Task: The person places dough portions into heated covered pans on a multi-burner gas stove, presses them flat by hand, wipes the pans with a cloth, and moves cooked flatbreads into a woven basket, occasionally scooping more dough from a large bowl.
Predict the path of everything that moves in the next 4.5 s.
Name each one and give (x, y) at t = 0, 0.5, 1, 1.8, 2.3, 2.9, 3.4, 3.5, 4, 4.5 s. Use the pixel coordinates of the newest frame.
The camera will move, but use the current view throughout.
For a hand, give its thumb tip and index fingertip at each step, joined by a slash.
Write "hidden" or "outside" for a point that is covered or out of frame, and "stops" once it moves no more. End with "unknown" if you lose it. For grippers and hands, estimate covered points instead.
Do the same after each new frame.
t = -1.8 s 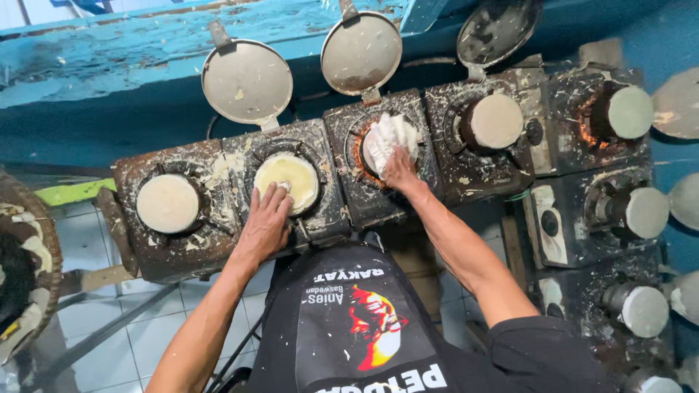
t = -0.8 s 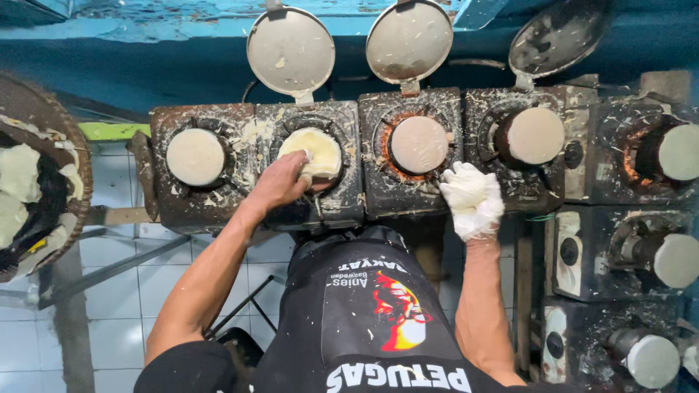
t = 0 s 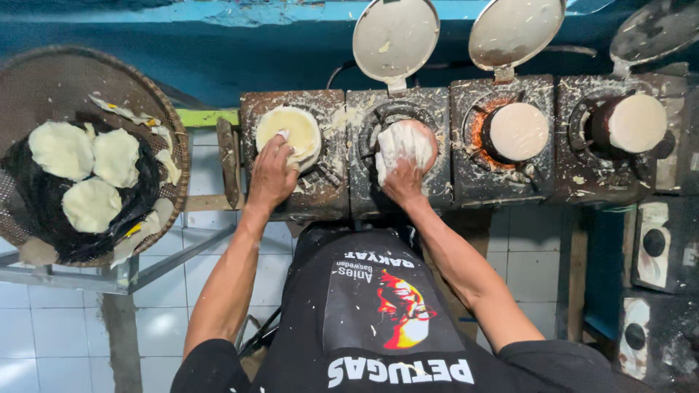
sticky white dough lump: (403, 148) (407, 149) (402, 146) (448, 136) (454, 111) (360, 168) (266, 167) (264, 171) (274, 180) (239, 200)
stack of thin pale flatbreads: (288, 135) (291, 134) (290, 135) (289, 136) (289, 134) (250, 125) (87, 192) (85, 198) (100, 196) (104, 197)
left hand: (291, 169)/(290, 148) (309, 165)/(298, 147) (310, 163)/(300, 145) (311, 177)/(300, 147) (309, 171)/(302, 145) (228, 136)/(238, 128) (50, 216)/(57, 197) (51, 218)/(57, 205) (91, 211)/(69, 205) (83, 200)/(60, 207)
right hand: (385, 160)/(385, 140) (385, 159)/(387, 139) (412, 134)/(402, 121) (479, 106)/(452, 104) (484, 80)/(447, 85) (371, 131)/(349, 134) (272, 133)/(256, 150) (271, 137)/(256, 154) (280, 150)/(269, 161) (247, 173)/(232, 181)

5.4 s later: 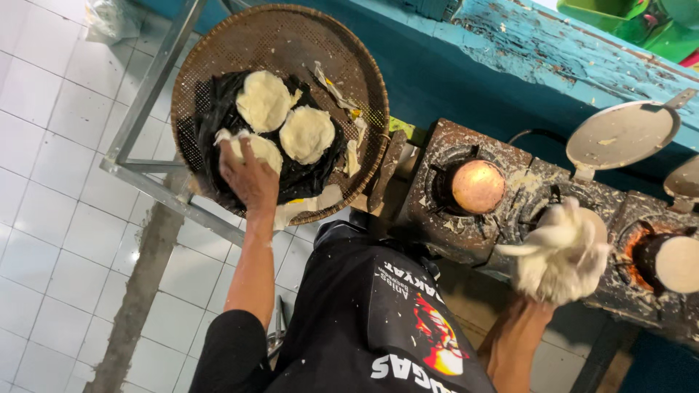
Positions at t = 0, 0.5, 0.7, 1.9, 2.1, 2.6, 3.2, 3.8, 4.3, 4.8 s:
sticky white dough lump: (557, 251) (503, 255) (505, 258) (525, 244) (493, 192) (485, 180) (493, 189) (519, 187) (553, 219) (520, 223)
left hand: (259, 162)/(243, 138) (289, 139)/(260, 112) (284, 141)/(257, 117) (350, 141)/(353, 120) (413, 166)/(425, 157) (419, 203)/(433, 189) (419, 206)/(431, 189) (418, 207)/(431, 190) (419, 205)/(433, 192) (417, 204)/(427, 187)
right hand: (596, 249)/(557, 235) (542, 244)/(511, 238) (538, 245)/(509, 240) (536, 233)/(521, 226) (486, 189)/(487, 177) (462, 189)/(465, 178) (486, 179)/(488, 158) (521, 196)/(519, 181) (576, 215)/(558, 198) (553, 224)/(536, 208)

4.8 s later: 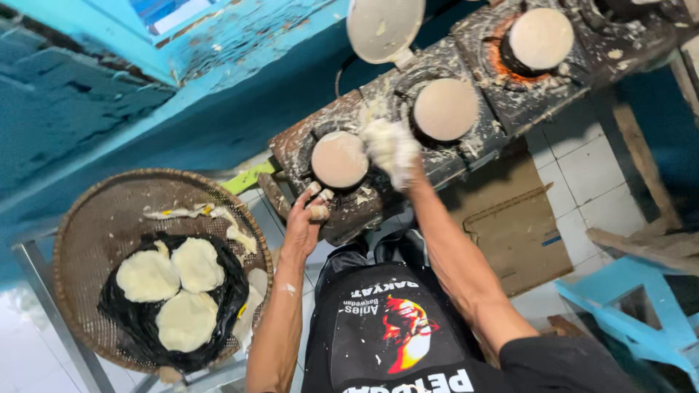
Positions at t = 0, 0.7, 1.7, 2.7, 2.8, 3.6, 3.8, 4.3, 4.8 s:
sticky white dough lump: (389, 147) (644, 271) outside outside outside outside outside outside outside
left hand: (319, 209)/(316, 187) (534, 228)/(540, 214) outside outside outside outside outside outside outside
right hand: (408, 123)/(386, 125) (679, 261)/(650, 249) outside outside outside outside outside outside outside

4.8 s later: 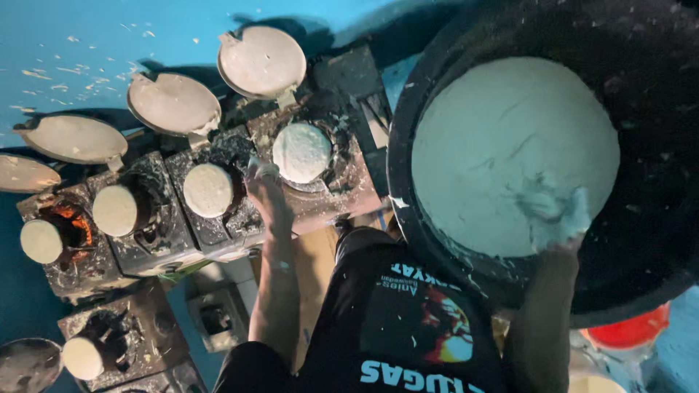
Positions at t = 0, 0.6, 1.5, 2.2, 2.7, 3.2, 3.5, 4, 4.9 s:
sticky white dough lump: (553, 210) (524, 213) (375, 165) (296, 144) (272, 162) (287, 154) (287, 140) (326, 130) (298, 202)
stack of thin pale flatbreads: (301, 153) (302, 151) (207, 187) stops
left hand: (271, 173)/(267, 164) (298, 157)/(271, 143) (192, 200)/(160, 195) (198, 207)/(181, 189) (241, 199)/(224, 190) (234, 201)/(221, 192) (237, 212)/(223, 195) (216, 225)/(219, 199) (210, 217)/(210, 201)
right hand: (561, 189)/(563, 182) (533, 203)/(535, 194) (371, 158)/(366, 144) (291, 160)/(288, 148) (275, 165)/(261, 154) (288, 152)/(284, 142) (274, 145)/(273, 136) (336, 95)/(324, 105) (284, 204)/(283, 195)

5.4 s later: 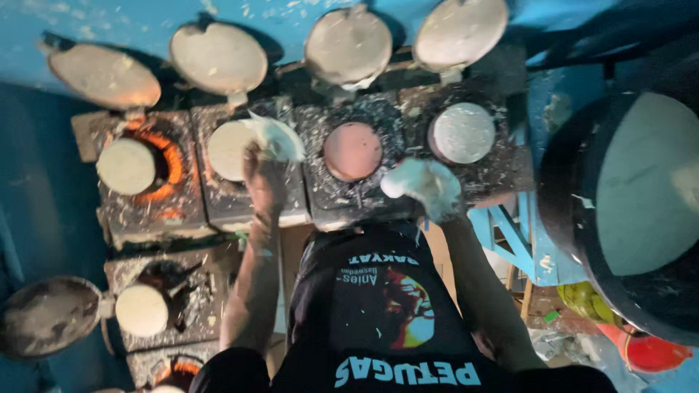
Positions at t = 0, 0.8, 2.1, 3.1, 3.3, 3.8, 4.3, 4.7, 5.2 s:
sticky white dough lump: (423, 184) (356, 144) (374, 126) (435, 160) (423, 171) (286, 159) (237, 154) (229, 144) (239, 140)
stack of thin pale flatbreads: (273, 138) (234, 150) (235, 151) (229, 146) (219, 143) (74, 274) (121, 320) (133, 311) (125, 313)
left hand: (266, 151)/(264, 137) (241, 184)/(246, 162) (242, 184)/(243, 159) (230, 170)/(226, 151) (211, 168)/(210, 148) (111, 299)/(86, 287) (143, 331)/(138, 321) (172, 328)/(151, 313) (148, 322)/(121, 311)
right hand: (417, 175)/(397, 170) (346, 167)/(349, 146) (377, 134)/(373, 118) (441, 152)/(420, 143) (422, 150)/(401, 145) (273, 148)/(263, 139) (223, 173)/(230, 152) (206, 156)/(213, 138) (227, 139)/(232, 124)

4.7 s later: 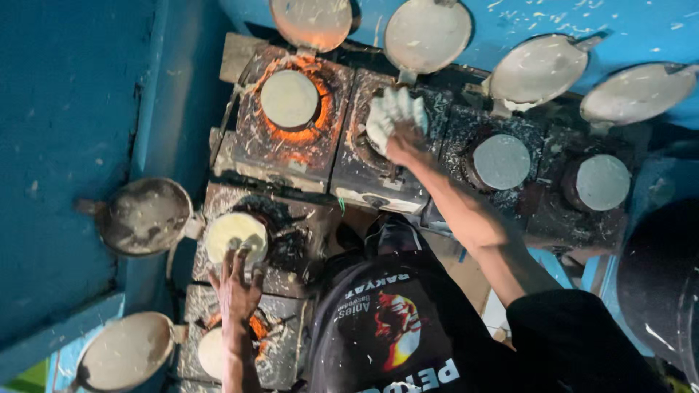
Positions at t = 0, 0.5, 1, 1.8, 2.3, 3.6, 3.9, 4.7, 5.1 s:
sticky white dough lump: (395, 116) (401, 116) (399, 122) (473, 126) (401, 115) (281, 95) (278, 95) (308, 70) (292, 49)
thin round flatbread: (289, 98) (289, 98) (289, 98) (283, 90) (190, 170) hidden hidden hidden hidden
left hand: (259, 271)/(243, 249) (251, 256)/(228, 235) (297, 150)/(295, 133) (293, 102)/(282, 92) (212, 203)/(193, 190) (270, 249)/(243, 242) (262, 248)/(238, 243) (274, 259)/(239, 243) (270, 261)/(240, 243)
right hand: (373, 119)/(377, 105) (395, 111)/(396, 100) (400, 122)/(395, 107) (490, 113)/(461, 117) (401, 89)/(385, 96) (265, 98)/(267, 97) (256, 85)/(259, 90) (286, 10)/(278, 35) (276, 1)/(270, 23)

